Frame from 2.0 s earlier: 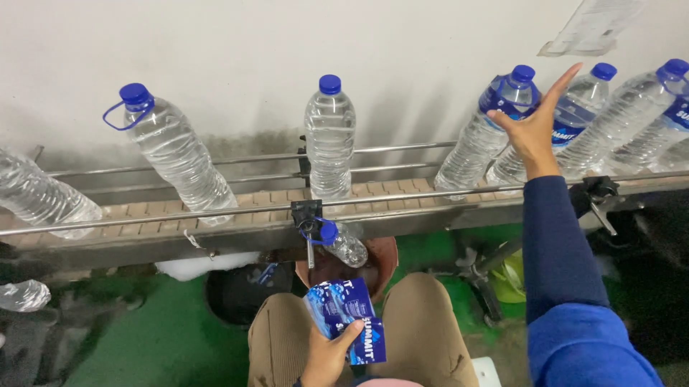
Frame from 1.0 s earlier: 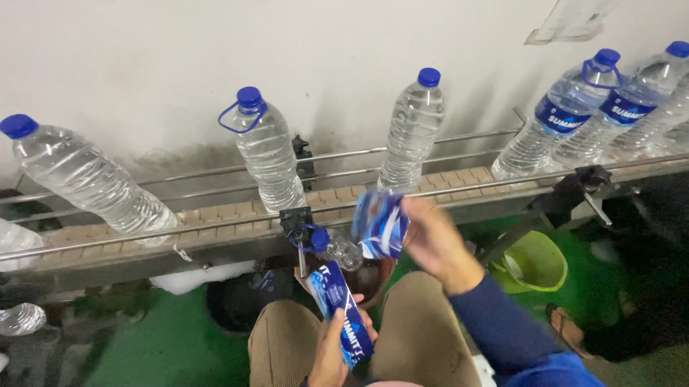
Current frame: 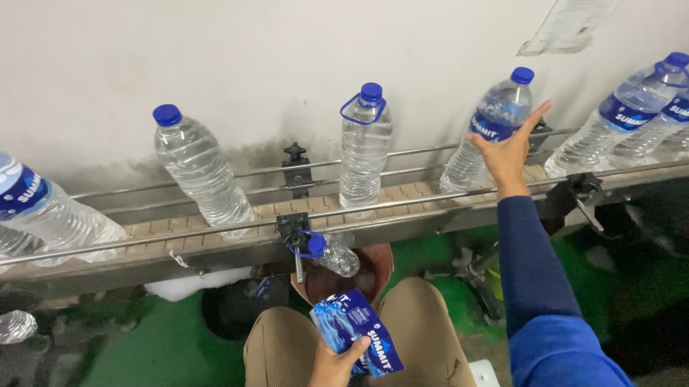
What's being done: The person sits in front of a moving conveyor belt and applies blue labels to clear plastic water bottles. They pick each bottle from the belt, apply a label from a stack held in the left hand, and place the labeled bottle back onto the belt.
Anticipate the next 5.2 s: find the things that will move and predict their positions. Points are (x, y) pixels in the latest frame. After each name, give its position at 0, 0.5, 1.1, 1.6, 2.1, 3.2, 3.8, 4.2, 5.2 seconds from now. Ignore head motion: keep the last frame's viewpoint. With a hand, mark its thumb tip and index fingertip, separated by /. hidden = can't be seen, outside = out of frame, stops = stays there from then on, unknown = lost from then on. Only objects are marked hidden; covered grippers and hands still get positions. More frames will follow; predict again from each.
stack of blue labels: (355, 331) (309, 316) (333, 336) (328, 336) (315, 337) (318, 346) (312, 347) (229, 347) (306, 348)
blue Summit sleeve label: (494, 124) (520, 142) (520, 142) hidden hidden hidden hidden hidden hidden
blue Summit sleeve label: hidden (336, 329) (284, 123) (310, 130) (452, 160) (452, 160) (452, 160) hidden hidden
blue Summit sleeve label: hidden hidden hidden hidden hidden (170, 136) (264, 173) (328, 181) (328, 181)
blue Summit sleeve label: hidden hidden hidden hidden hidden hidden hidden (244, 358) (247, 127)
left hand: (367, 332)/(349, 315) (335, 322)/(323, 318) (337, 347)/(348, 328) (342, 345)/(344, 335) (333, 336)/(323, 332) (324, 349)/(330, 333) (324, 345)/(309, 326) (277, 336)/(266, 336) (313, 347)/(306, 332)
right hand: (471, 130)/(558, 99) (339, 333)/(340, 314) (337, 111)/(350, 114) (351, 129)/(395, 68) (352, 223)/(400, 179) (210, 132)/(214, 84) (285, 181)/(344, 125) (297, 339)/(290, 334) (241, 145)/(283, 71)

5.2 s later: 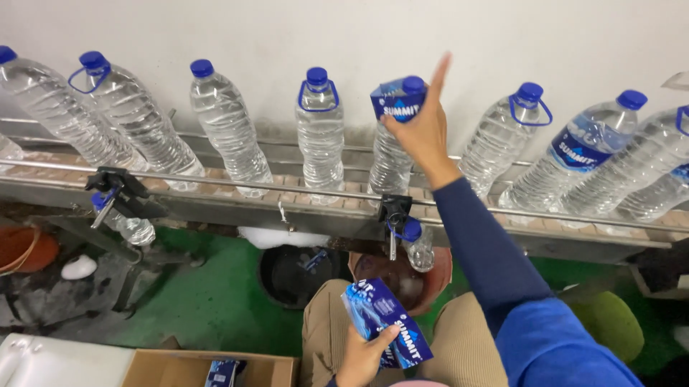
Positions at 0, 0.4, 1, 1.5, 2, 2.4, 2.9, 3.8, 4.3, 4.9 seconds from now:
stack of blue labels: (385, 320) (368, 308) (358, 304) (379, 322) (386, 315) (337, 303) (368, 308) (397, 329) (338, 303) (428, 356)
blue Summit sleeve label: (397, 102) (437, 141) (624, 146) (624, 146) (624, 146) (624, 146) (624, 146) hidden hidden hidden
blue Summit sleeve label: hidden hidden (383, 210) (361, 95) (418, 141) (459, 145) (459, 145) (459, 145) (459, 145) hidden
blue Summit sleeve label: hidden hidden hidden hidden hidden (370, 291) (380, 204) (421, 127) outside outside
blue Summit sleeve label: hidden hidden hidden hidden hidden hidden hidden hidden (402, 292) (463, 294)
left hand: (395, 321)/(385, 306) (386, 314)/(369, 297) (357, 301)/(374, 289) (390, 321)/(388, 312) (396, 317)/(388, 305) (374, 307)/(362, 294) (368, 309)/(388, 298) (408, 330)/(398, 318) (380, 310)/(357, 297) (427, 372)/(444, 372)
right hand: (381, 119)/(449, 56) (408, 170)/(479, 131) (379, 197)/(377, 207) (343, 102)/(362, 51) (395, 149)/(464, 113) (372, 310)/(364, 265) (376, 187)/(386, 200) (397, 136)/(470, 89) (397, 295)/(391, 251) (459, 308)/(453, 317)

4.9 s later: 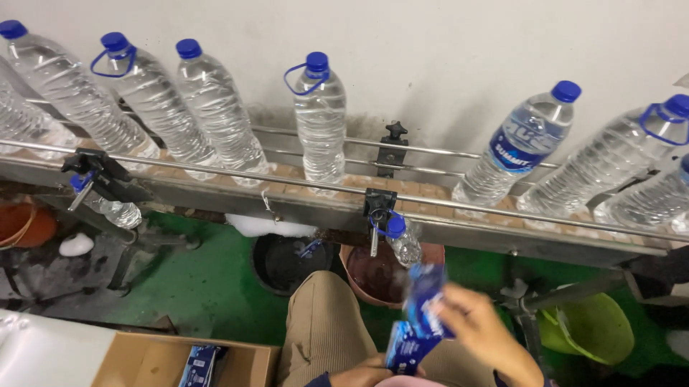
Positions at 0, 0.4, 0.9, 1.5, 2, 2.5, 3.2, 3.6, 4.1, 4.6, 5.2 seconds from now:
stack of blue labels: (405, 350) (384, 327) (376, 329) (372, 307) (357, 281) (385, 321) (368, 300) (369, 294) (385, 314) (382, 310) (325, 288)
blue Summit sleeve label: (427, 298) (431, 257) (402, 92) (474, 147) outside outside outside outside outside outside hidden
blue Summit sleeve label: hidden hidden hidden hidden (449, 278) (490, 99) outside stops
blue Summit sleeve label: hidden hidden hidden hidden hidden hidden hidden (450, 250) (493, 92) (526, 140) (646, 152)
left hand: (402, 367)/(419, 368) (391, 352)/(409, 340) (385, 344)/(384, 328) (388, 314)/(380, 298) (384, 294)/(378, 273) (393, 319)/(404, 320) (389, 308)/(370, 284) (381, 298)/(393, 301) (396, 314)/(403, 309) (395, 314)/(382, 290) (368, 294)/(351, 277)
right hand: (435, 306)/(428, 315) (436, 261)/(431, 267) (392, 106)/(394, 77) (446, 163)/(534, 125) (433, 268)/(431, 272) (456, 102)/(489, 56) (440, 236)/(490, 200) (428, 234)/(427, 243) (461, 96)/(501, 49) (495, 144)/(603, 122) (387, 321)/(377, 301)

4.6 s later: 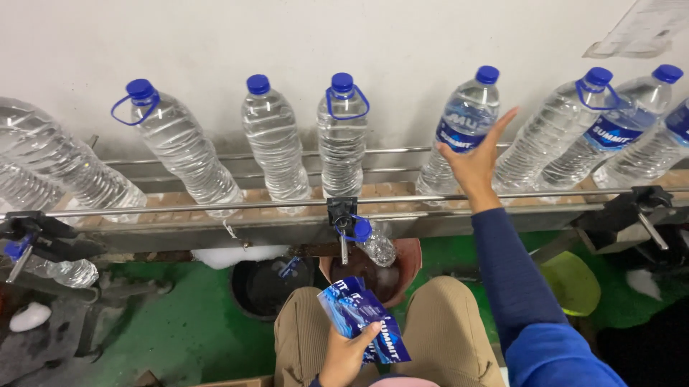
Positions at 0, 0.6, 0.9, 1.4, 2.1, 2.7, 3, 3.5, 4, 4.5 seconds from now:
stack of blue labels: (363, 318) (303, 307) (286, 312) (371, 323) (359, 317) (317, 296) (353, 312) (363, 326) (357, 315) (331, 300)
blue Summit sleeve label: (460, 133) (543, 133) (543, 133) (543, 133) (543, 133) hidden hidden hidden hidden hidden
blue Summit sleeve label: hidden (356, 315) (359, 318) (429, 79) (489, 137) (563, 133) stops
blue Summit sleeve label: hidden hidden hidden hidden hidden (374, 310) (386, 142) (416, 103) (463, 138) outside
left hand: (376, 320)/(360, 298) (346, 304)/(328, 291) (340, 308)/(325, 303) (377, 323)/(393, 315) (377, 319)/(367, 306) (353, 307)/(353, 304) (350, 309)/(373, 300) (375, 322)/(385, 320) (372, 318)/(360, 303) (358, 310)/(354, 296)
right hand: (438, 140)/(524, 106) (364, 329)/(353, 311) (360, 336)/(356, 325) (419, 83)/(427, 64) (453, 145)/(540, 116) (396, 324)/(393, 323) (381, 139)/(387, 149) (401, 92)/(439, 42) (431, 155)/(517, 117) (397, 291)/(404, 296)

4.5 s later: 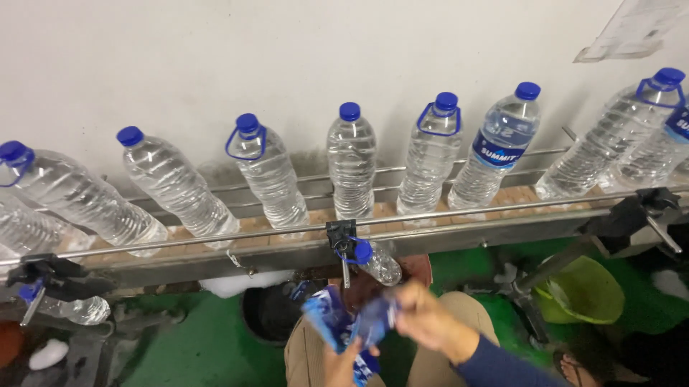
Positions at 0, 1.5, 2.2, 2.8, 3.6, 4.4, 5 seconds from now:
stack of blue labels: (335, 326) (309, 321) (375, 344) (362, 342) (355, 343) (378, 346) (372, 342)
blue Summit sleeve label: (376, 319) (574, 140) (574, 140) (574, 140) (574, 140) hidden hidden
blue Summit sleeve label: hidden (359, 336) (372, 120) (438, 142) (643, 140) stops
blue Summit sleeve label: hidden hidden hidden hidden hidden (415, 116) (462, 145)
left hand: (362, 335)/(359, 320) (350, 333)/(335, 324) (382, 346)/(387, 342) (380, 343)/(364, 332) (376, 336)/(347, 335) (383, 350)/(397, 342) (387, 344)/(374, 337)
right hand: (394, 316)/(403, 320) (366, 336)/(364, 315) (360, 125)/(376, 84) (417, 150)/(497, 114) (436, 219)/(489, 179) (399, 102)/(418, 100) (438, 142)/(513, 107)

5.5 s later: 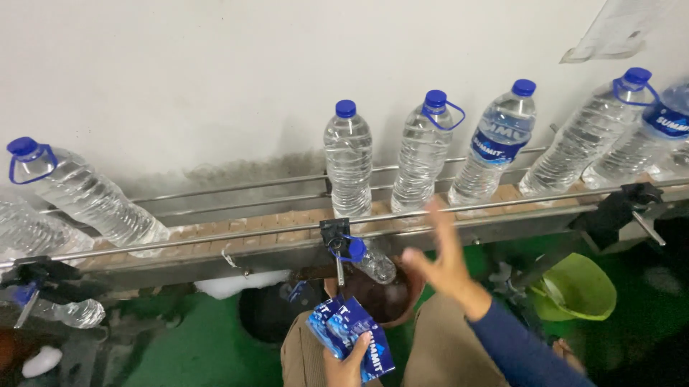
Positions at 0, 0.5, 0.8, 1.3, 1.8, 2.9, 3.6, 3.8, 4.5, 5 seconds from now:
stack of blue labels: (350, 335) (368, 337) (381, 339) (385, 342) (381, 339) (336, 329) (364, 355) (357, 355) (343, 344) (336, 343)
blue Summit sleeve label: hidden (388, 248) (461, 74) (497, 77) (536, 97) (613, 131) hidden hidden hidden hidden
blue Summit sleeve label: hidden hidden hidden hidden hidden (387, 329) (320, 113) (330, 123) (405, 157) (405, 157)
left hand: (368, 330)/(342, 336) (366, 343)/(384, 326) (389, 352)/(401, 343) (403, 354)/(394, 348) (395, 354)/(378, 348) (373, 336)/(347, 332) (369, 350)/(383, 343) (372, 353)/(373, 347) (363, 344)/(333, 341) (338, 340)/(356, 329)
right hand: (409, 252)/(431, 208) (407, 241)/(405, 248) (436, 100)/(451, 95) (467, 101)/(502, 66) (521, 107)/(576, 68) (393, 350)/(381, 300) (311, 121)/(318, 105) (319, 141)/(342, 87) (354, 289)/(374, 226) (307, 192)/(312, 200)

